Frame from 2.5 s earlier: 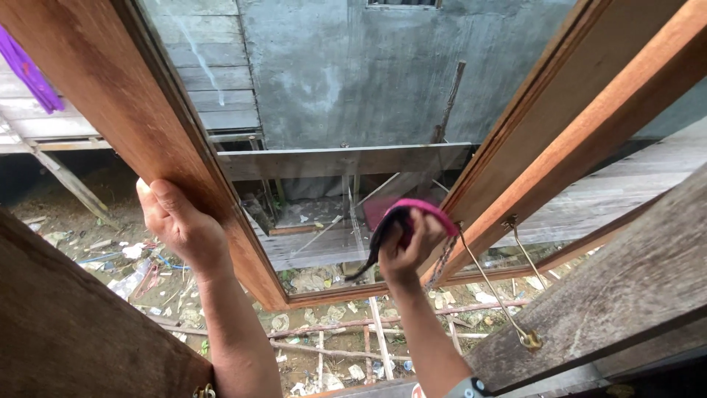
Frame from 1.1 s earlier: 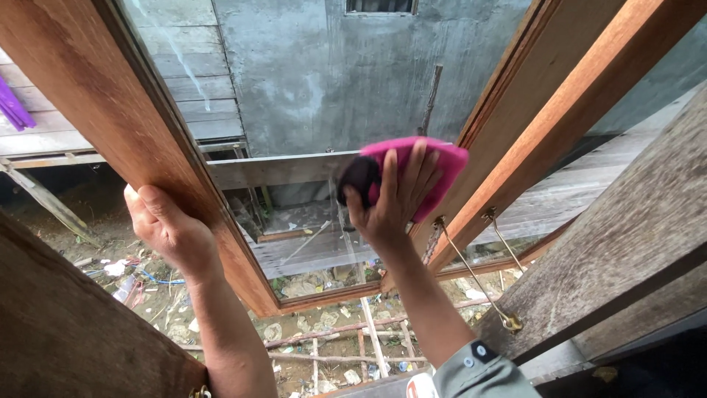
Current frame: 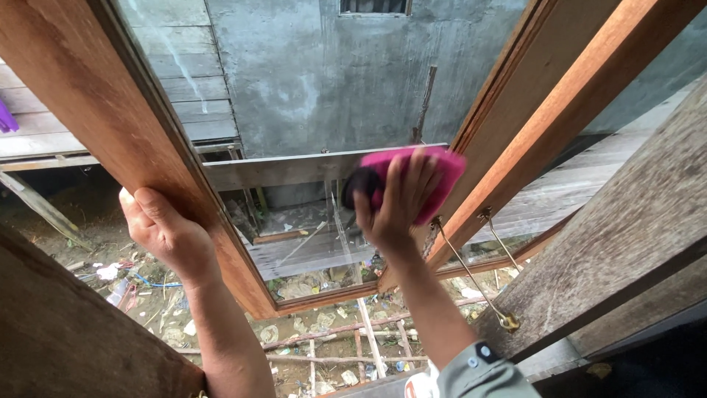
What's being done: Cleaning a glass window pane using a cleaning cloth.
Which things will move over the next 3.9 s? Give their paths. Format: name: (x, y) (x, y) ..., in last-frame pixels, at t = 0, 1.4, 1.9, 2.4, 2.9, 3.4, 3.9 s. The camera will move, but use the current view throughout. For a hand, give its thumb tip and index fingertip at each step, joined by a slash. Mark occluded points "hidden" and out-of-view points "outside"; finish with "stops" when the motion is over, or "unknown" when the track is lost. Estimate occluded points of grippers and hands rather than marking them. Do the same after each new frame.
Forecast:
pink and black cleaning cloth: (407, 182) (407, 206) (412, 186) (409, 193) (416, 173) (371, 216) (334, 251)
right hand: (360, 192)/(400, 157) (371, 215)/(401, 185) (378, 192)/(406, 164) (385, 203)/(408, 171) (392, 177)/(421, 151) (350, 229)/(356, 201) (325, 261)/(320, 243)

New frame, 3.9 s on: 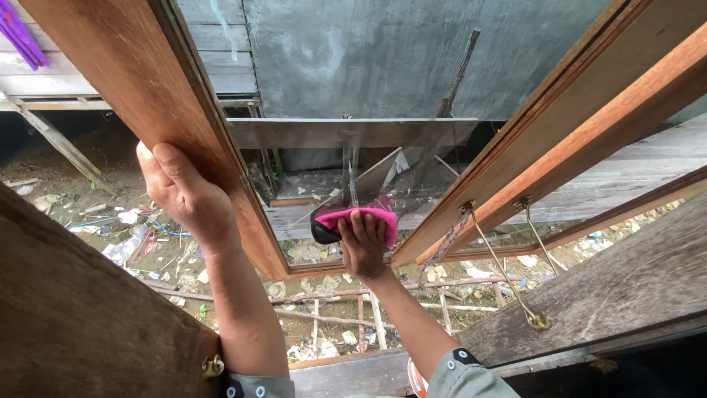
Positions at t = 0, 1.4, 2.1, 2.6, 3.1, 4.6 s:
pink and black cleaning cloth: (356, 226) (393, 229) (390, 241) (384, 249) (392, 233) (376, 257)
left hand: (159, 155)/(176, 133) (158, 163)/(175, 143) (161, 168)/(179, 151) (163, 166)/(171, 139) (158, 165)/(146, 135) (153, 170)/(166, 148)
right hand: (345, 235)/(342, 216) (395, 235)/(411, 226) (394, 242)/(402, 243) (388, 245)/(403, 242) (393, 233)/(407, 232) (396, 246)/(397, 244)

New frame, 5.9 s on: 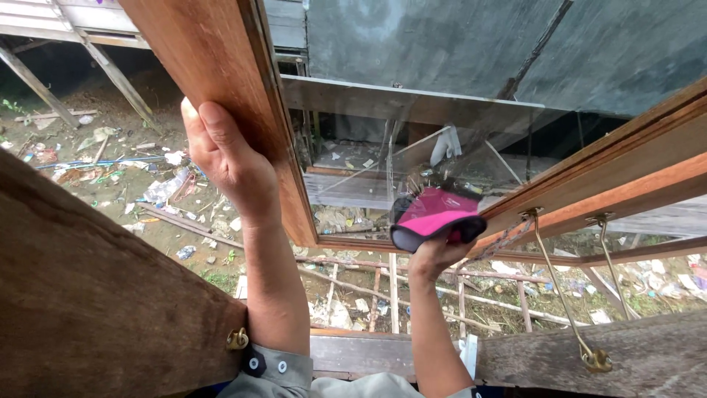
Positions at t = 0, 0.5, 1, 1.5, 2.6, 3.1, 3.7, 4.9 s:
pink and black cleaning cloth: (436, 223) (412, 242) (436, 225) (447, 226) (424, 235) (402, 248) (411, 212) (405, 205)
left hand: (204, 113)/(227, 92) (209, 117)/(224, 86) (207, 115)/(226, 92) (215, 118)/(234, 96) (214, 120)/(205, 85) (208, 121)/(207, 88) (206, 117)/(226, 96) (206, 114)/(226, 89)
right hand: (448, 219)/(460, 215) (427, 237)/(438, 235) (449, 219)/(463, 218) (457, 222)/(467, 219) (436, 231)/(446, 234) (414, 242)/(421, 239) (425, 204)/(444, 202) (421, 196)/(434, 196)

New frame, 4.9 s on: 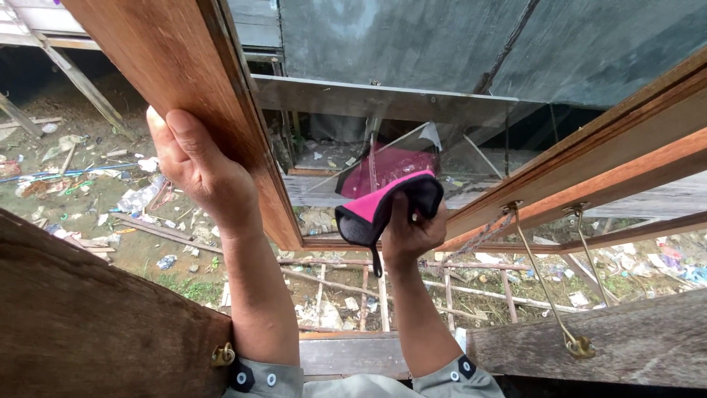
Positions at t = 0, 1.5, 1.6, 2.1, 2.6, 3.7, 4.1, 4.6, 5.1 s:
pink and black cleaning cloth: (387, 205) (343, 233) (341, 236) (314, 245) (359, 249) (291, 203) (306, 240) (294, 217) (424, 215)
left hand: (171, 123)/(193, 95) (167, 120)/(191, 100) (165, 122)/(189, 100) (164, 117)/(186, 95) (164, 118)/(186, 96) (164, 117)/(177, 87) (157, 118)/(175, 91) (166, 116)/(186, 92) (173, 119)/(194, 95)
right hand: (402, 194)/(414, 194) (349, 225)/(356, 223) (347, 234)/(354, 230) (314, 246)/(315, 241) (373, 251)/(377, 240) (287, 195)/(300, 194) (304, 239)/(307, 234) (288, 212)/(294, 208) (420, 200)/(434, 199)

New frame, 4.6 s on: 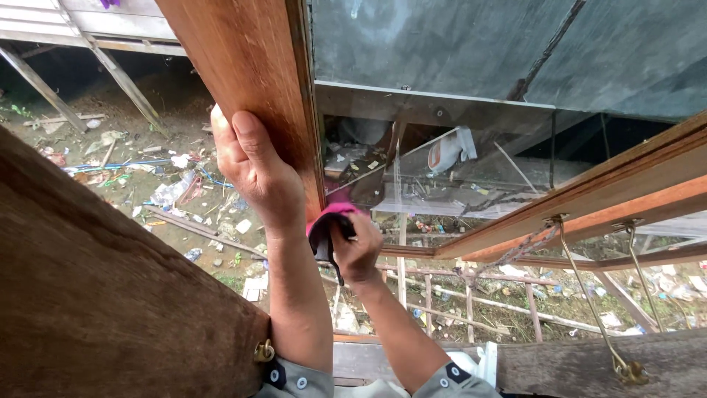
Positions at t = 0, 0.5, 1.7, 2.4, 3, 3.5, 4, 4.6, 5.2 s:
pink and black cleaning cloth: (333, 221) (465, 229) (379, 224) (437, 229) (443, 233) (352, 222) (337, 216) (349, 230) (412, 190)
right hand: (327, 216)/(333, 212) (462, 213)/(477, 213) (355, 224)/(368, 221) (424, 223)/(455, 219) (437, 226)/(453, 228) (346, 220)/(356, 217) (323, 220)/(334, 209) (346, 227)/(351, 225) (398, 182)/(413, 180)

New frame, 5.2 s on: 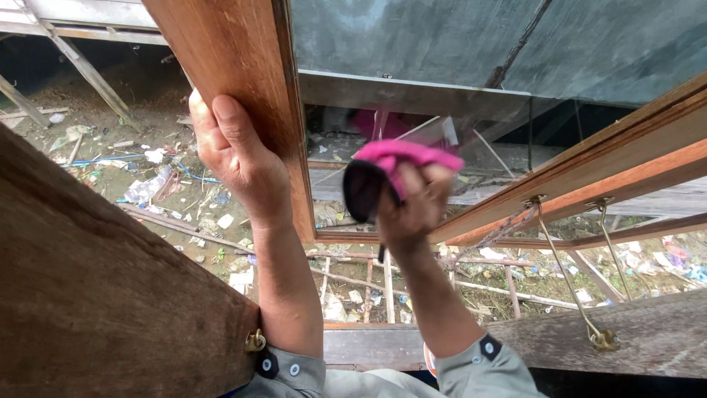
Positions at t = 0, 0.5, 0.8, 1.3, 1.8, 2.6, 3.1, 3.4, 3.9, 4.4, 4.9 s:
pink and black cleaning cloth: (395, 171) (370, 192) (349, 191) (344, 167) (351, 224) (373, 219) (342, 204) (402, 204) (407, 222) (536, 172) (454, 219)
right hand: (381, 164)/(396, 161) (363, 183)/(374, 178) (340, 189)/(350, 179) (343, 168)/(346, 151) (353, 224)/(352, 217) (375, 216)/(373, 211) (336, 204)/(339, 200) (404, 203)/(405, 192) (403, 222)/(414, 216) (526, 167)/(561, 155) (466, 213)/(477, 210)

